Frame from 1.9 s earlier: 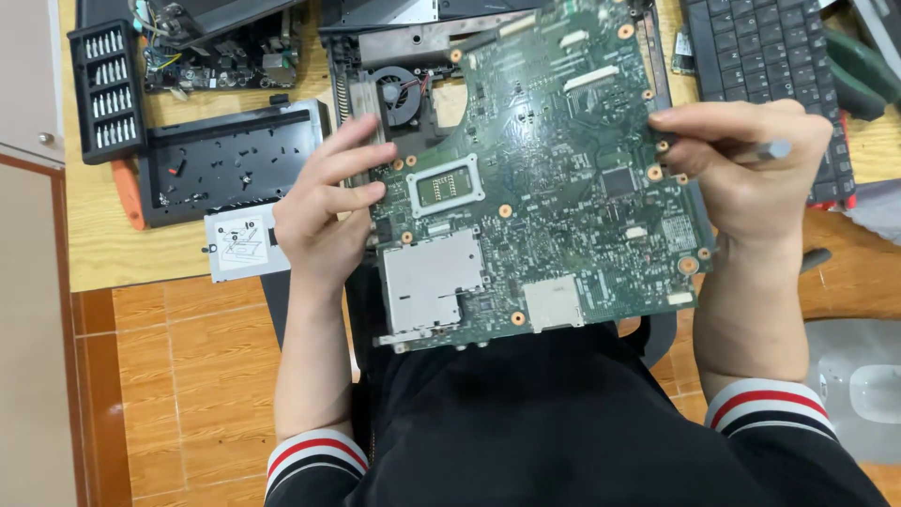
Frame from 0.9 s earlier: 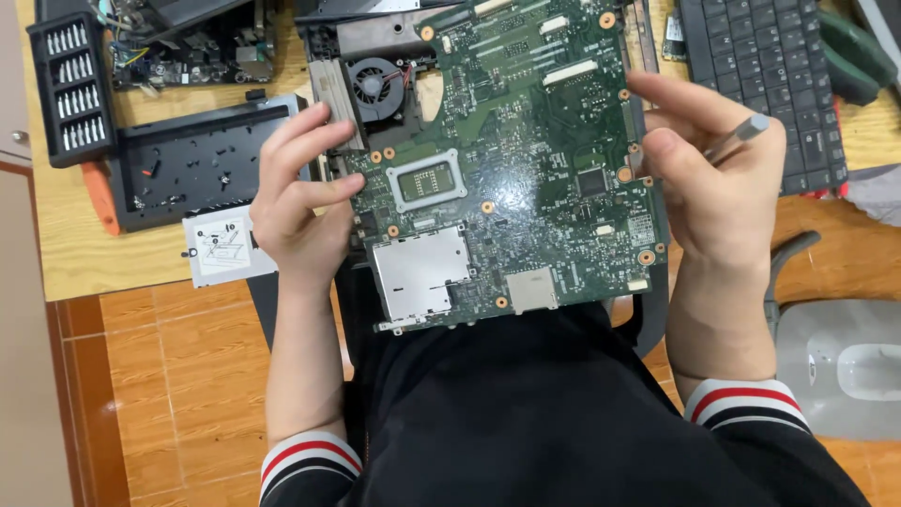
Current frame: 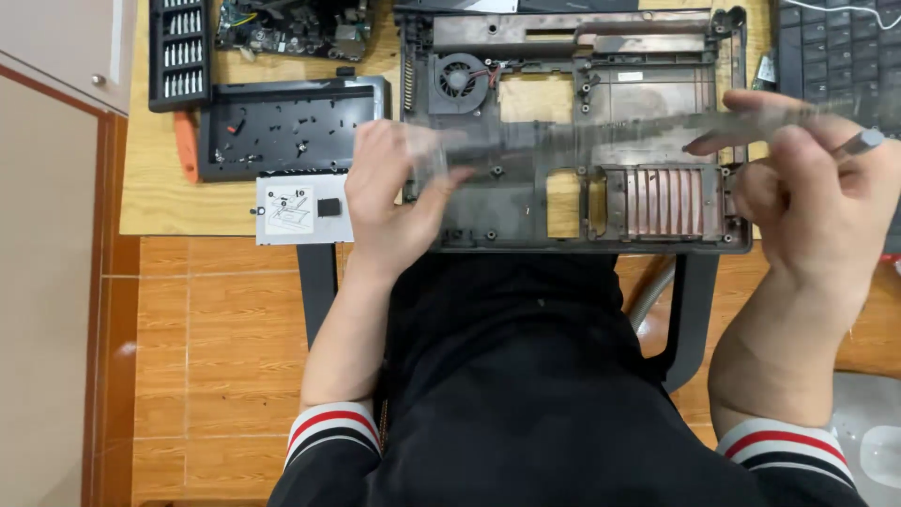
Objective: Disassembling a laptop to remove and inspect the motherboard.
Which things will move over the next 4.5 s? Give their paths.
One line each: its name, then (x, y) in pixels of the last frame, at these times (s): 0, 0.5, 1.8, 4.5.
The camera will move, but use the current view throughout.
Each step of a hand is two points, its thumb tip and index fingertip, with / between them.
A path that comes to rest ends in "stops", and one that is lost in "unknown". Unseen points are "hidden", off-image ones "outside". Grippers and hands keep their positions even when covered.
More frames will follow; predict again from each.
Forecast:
green laptop motherboard: (633, 138) (563, 136) (554, 138) (554, 138)
silver precision screwdriver: (852, 146) (691, 113) (666, 202) (790, 93)
left hand: (457, 166)/(441, 152) (483, 162)/(461, 184) (561, 228)/(563, 196) (176, 40)/(171, 43)
right hand: (781, 129)/(759, 100) (658, 113)/(681, 134) (691, 200)/(649, 197) (827, 127)/(786, 127)

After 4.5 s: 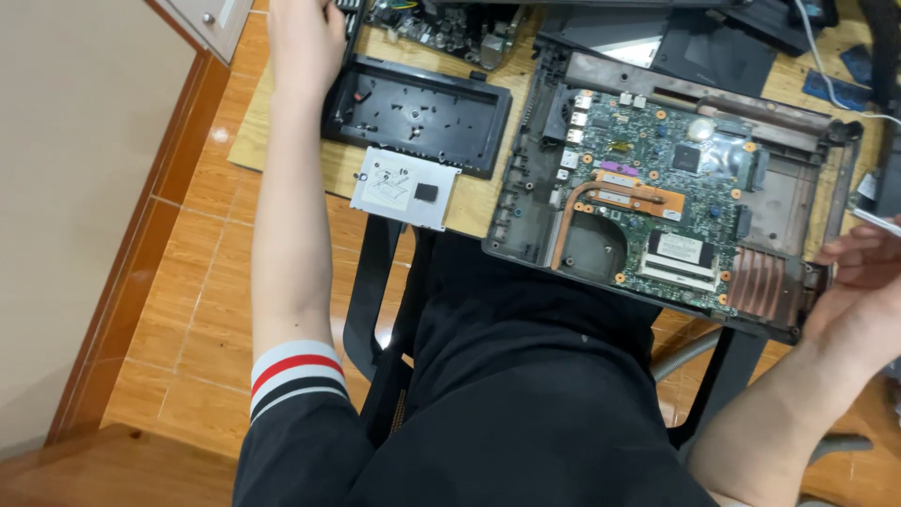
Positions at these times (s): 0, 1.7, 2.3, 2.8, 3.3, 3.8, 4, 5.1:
silver precision screwdriver: (880, 223) (882, 228) outside (891, 256) (842, 243) (775, 251) (782, 259) (788, 263)
right hand: outside/(866, 253) outside/(875, 251) outside/(886, 252) (886, 236)/(857, 229) (827, 228)/(806, 210) (759, 241)/(737, 225) (774, 244)/(733, 235) (777, 257)/(741, 250)

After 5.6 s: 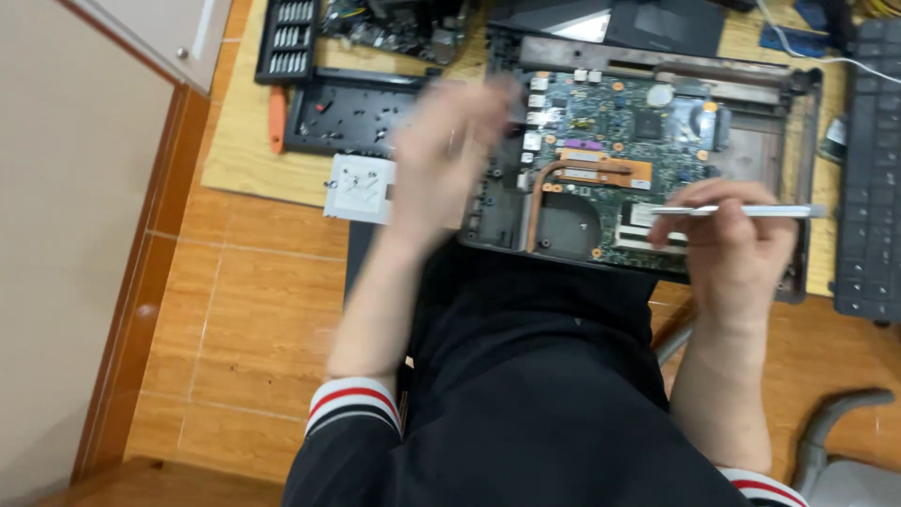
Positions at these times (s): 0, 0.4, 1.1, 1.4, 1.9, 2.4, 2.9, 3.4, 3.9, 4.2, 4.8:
silver precision screwdriver: (738, 211) (744, 205) (739, 203) (737, 203) (736, 203) (731, 200) (734, 201) (724, 204) (750, 221) (732, 232) (715, 240)
small silver screwdriver bit: hidden hidden hidden hidden hidden hidden (364, 21) (540, 86) (605, 178) (637, 223) (638, 233)
right hand: (728, 209)/(695, 212) (730, 197)/(701, 202) (726, 193)/(694, 201) (725, 190)/(695, 199) (723, 189)/(695, 198) (715, 189)/(690, 196) (720, 191)/(696, 198) (711, 193)/(684, 197) (735, 215)/(703, 209) (714, 222)/(683, 216) (679, 237)/(667, 228)

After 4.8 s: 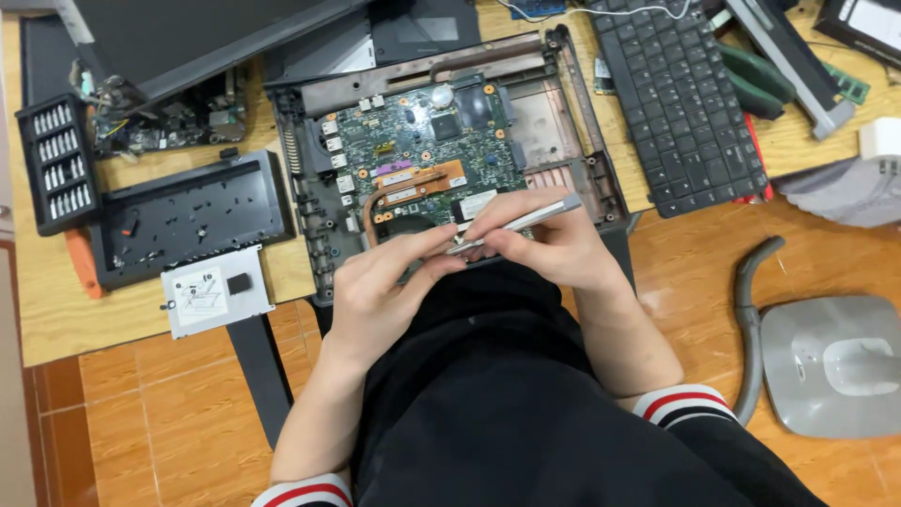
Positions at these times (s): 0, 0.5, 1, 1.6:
silver precision screwdriver: (521, 223) (521, 228) (517, 251) (515, 242)
small silver screwdriver bit: (453, 249) (444, 240) (438, 277) (438, 269)
left hand: (456, 261)/(449, 227) (433, 245)/(431, 235) (407, 238)/(436, 252) (429, 259)/(451, 257)
right hand: (492, 233)/(481, 230) (492, 238)/(478, 229) (498, 265)/(481, 259) (502, 257)/(484, 251)

